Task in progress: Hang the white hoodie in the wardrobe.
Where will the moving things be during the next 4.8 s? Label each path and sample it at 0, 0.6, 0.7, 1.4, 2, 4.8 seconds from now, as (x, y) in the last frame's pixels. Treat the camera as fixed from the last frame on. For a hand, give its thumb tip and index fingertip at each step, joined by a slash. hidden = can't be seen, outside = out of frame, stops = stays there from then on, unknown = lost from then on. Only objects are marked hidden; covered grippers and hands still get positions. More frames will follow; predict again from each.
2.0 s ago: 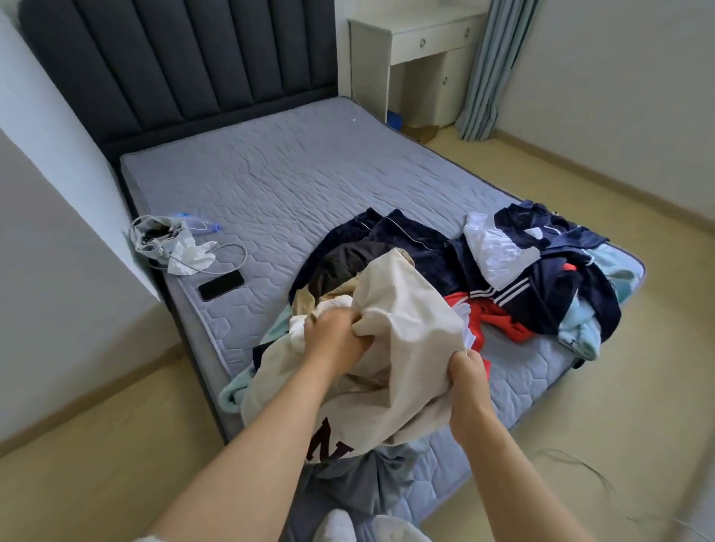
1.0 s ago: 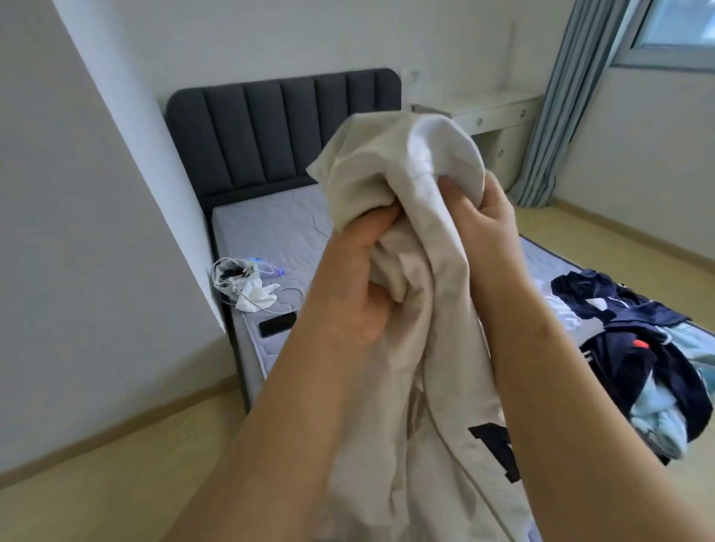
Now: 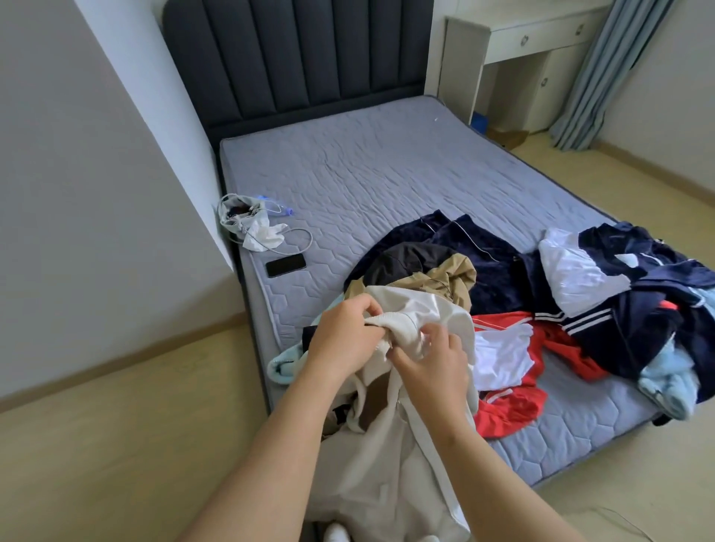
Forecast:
white hoodie with dark lettering: (385, 430) (386, 424) (381, 428) (126, 454) outside hidden
left hand: (376, 325)/(382, 323) (331, 319)/(353, 309) (316, 322)/(337, 297) outside unknown
right hand: (392, 344)/(417, 324) (413, 342)/(412, 328) (423, 362)/(415, 346) (145, 303)/(106, 296) outside unknown

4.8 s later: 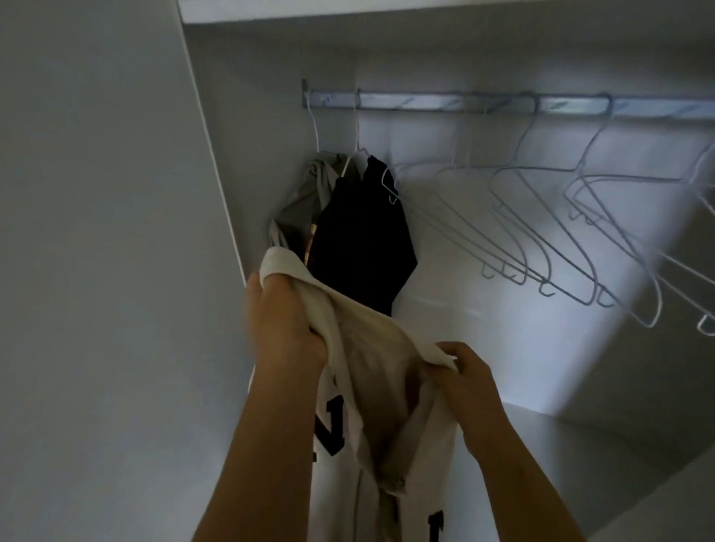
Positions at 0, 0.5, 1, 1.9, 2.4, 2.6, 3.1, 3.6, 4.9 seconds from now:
white hoodie with dark lettering: (374, 425) (360, 336) (341, 291) (364, 321) (412, 360) (426, 388) (410, 421) (401, 419) (428, 415)
white wire hanger: (447, 212) (435, 189) (435, 195) (446, 198) (491, 234) (513, 292) (527, 349) (534, 373) (532, 366)
left hand: (268, 263)/(283, 252) (320, 216)/(326, 210) (309, 194)/(318, 194) (345, 217)/(350, 211) (408, 244)/(421, 235) (413, 265)/(429, 259) (363, 286)/(372, 288) (353, 288)/(366, 284) (488, 340)/(464, 338)
right hand: (427, 359)/(425, 352) (474, 257)/(475, 248) (486, 233)/(485, 215) (494, 265)/(485, 267) (542, 320)/(531, 311) (515, 322)/(512, 310) (556, 341)/(567, 380) (530, 341)/(545, 377) (510, 332)/(508, 356)

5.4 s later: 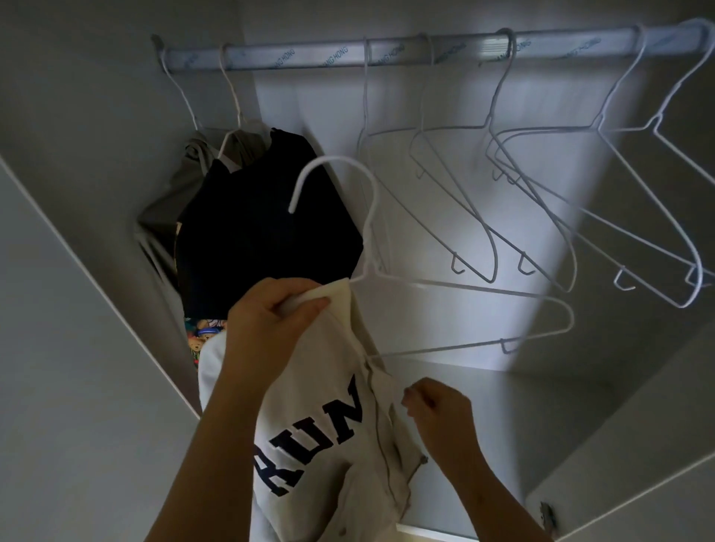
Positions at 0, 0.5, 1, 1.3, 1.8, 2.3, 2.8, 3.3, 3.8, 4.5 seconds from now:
white hoodie with dark lettering: (330, 430) (325, 426) (350, 414) (354, 412) (339, 432) (350, 432) (363, 436) (375, 442) (392, 447) (409, 435)
white wire hanger: (385, 307) (365, 309) (351, 268) (338, 254) (332, 318) (349, 302) (361, 312) (399, 323) (387, 332) (396, 309)
left hand: (320, 297)/(320, 285) (317, 292)/(311, 273) (288, 257)/(290, 241) (274, 258)/(283, 245) (275, 305)/(268, 307) (300, 312)/(286, 316) (303, 331)/(298, 308) (312, 359)/(319, 348) (358, 323)/(352, 323) (308, 300)/(312, 290)
right hand: (404, 391)/(404, 408) (389, 388)/(383, 403) (415, 395)/(426, 395) (441, 365)/(454, 380) (479, 341)/(498, 358) (433, 316)/(428, 330) (469, 310)/(460, 337) (472, 281)/(490, 335) (456, 316)/(463, 354) (445, 317)/(450, 350)

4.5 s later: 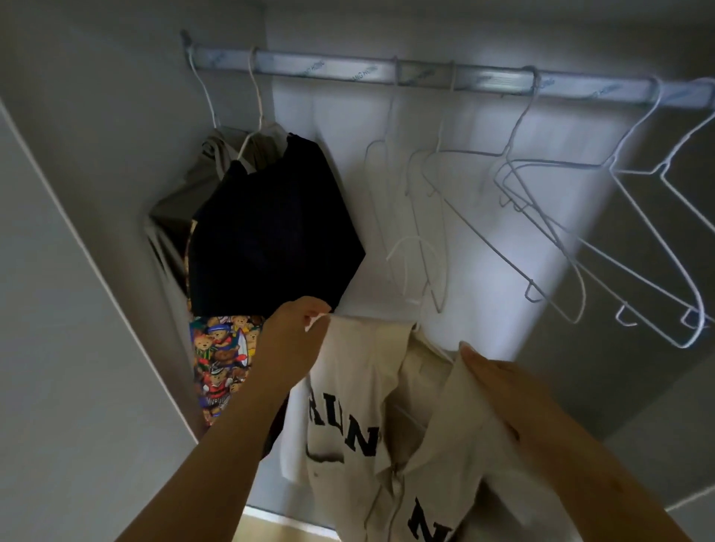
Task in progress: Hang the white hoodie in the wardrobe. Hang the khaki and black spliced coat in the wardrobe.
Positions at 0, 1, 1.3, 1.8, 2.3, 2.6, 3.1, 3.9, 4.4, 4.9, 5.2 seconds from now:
white hoodie with dark lettering: (402, 453) (348, 284) (333, 301) (309, 313) (309, 324) (323, 332) (323, 332) hidden hidden hidden hidden
white wire hanger: (419, 330) (295, 109) (282, 127) (261, 121) (275, 131) hidden hidden hidden hidden hidden hidden
black garment with colorful print: (263, 268) (234, 248) (245, 278) (273, 277) (268, 300) (270, 286) (270, 286) hidden hidden hidden hidden
left hand: (320, 310)/(323, 300) (224, 181)/(236, 180) (238, 203)/(251, 185) (236, 220)/(237, 185) (222, 325)/(227, 309) (223, 475)/(238, 460) outside unknown
right hand: (458, 340)/(461, 372) (314, 140)/(304, 142) (295, 165)/(300, 168) (268, 227)/(284, 218) (264, 354)/(295, 329) (261, 481)/(291, 454) outside unknown

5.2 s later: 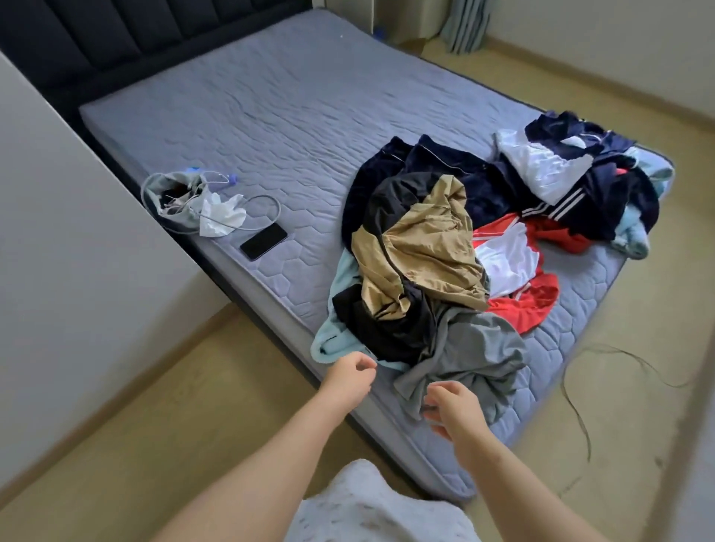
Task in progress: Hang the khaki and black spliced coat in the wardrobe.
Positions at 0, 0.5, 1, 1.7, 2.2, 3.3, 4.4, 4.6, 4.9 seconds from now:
khaki and black coat: (413, 257) (413, 257) (411, 261) (404, 261) (413, 304) (456, 342) (486, 357) (492, 360) (467, 321)
left hand: (369, 368)/(378, 365) (386, 330)/(388, 336) (389, 326)/(388, 324) (349, 259)/(362, 246) (480, 290)/(417, 184) (470, 326)/(482, 275) unknown
right hand: (431, 394)/(423, 391) (477, 352)/(471, 355) (463, 358)/(457, 356) (390, 311)/(376, 271) (476, 168)/(479, 182) (588, 340)/(583, 327) unknown

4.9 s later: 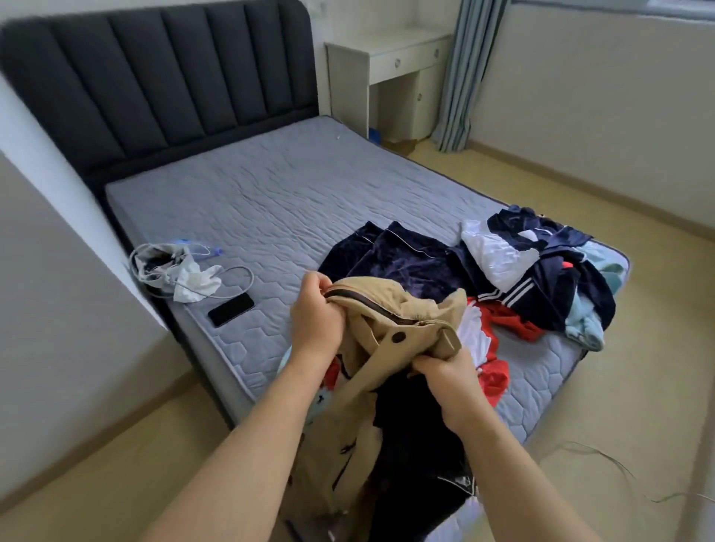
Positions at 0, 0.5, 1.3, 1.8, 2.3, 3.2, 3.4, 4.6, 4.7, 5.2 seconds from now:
khaki and black coat: (380, 402) (269, 297) (293, 438) (296, 420) (286, 416) (289, 443) (295, 448) (267, 443) (241, 451) (195, 478)
left hand: (324, 295)/(333, 290) (148, 160)/(142, 140) (259, 371)/(258, 370) (291, 385)/(283, 353) (223, 354)/(231, 341) (211, 373)/(216, 379) (211, 363)/(217, 366) (221, 352)/(237, 365) (211, 344)/(228, 367) (179, 397)/(155, 348)
right hand: (412, 363)/(405, 338) (331, 217)/(311, 201) (309, 394)/(304, 360) (313, 317)/(294, 327) (326, 309)/(319, 319) (321, 330)/(315, 356) (325, 333)/(315, 352) (329, 316)/(326, 322) (302, 309)/(296, 301) (237, 358)/(214, 360)

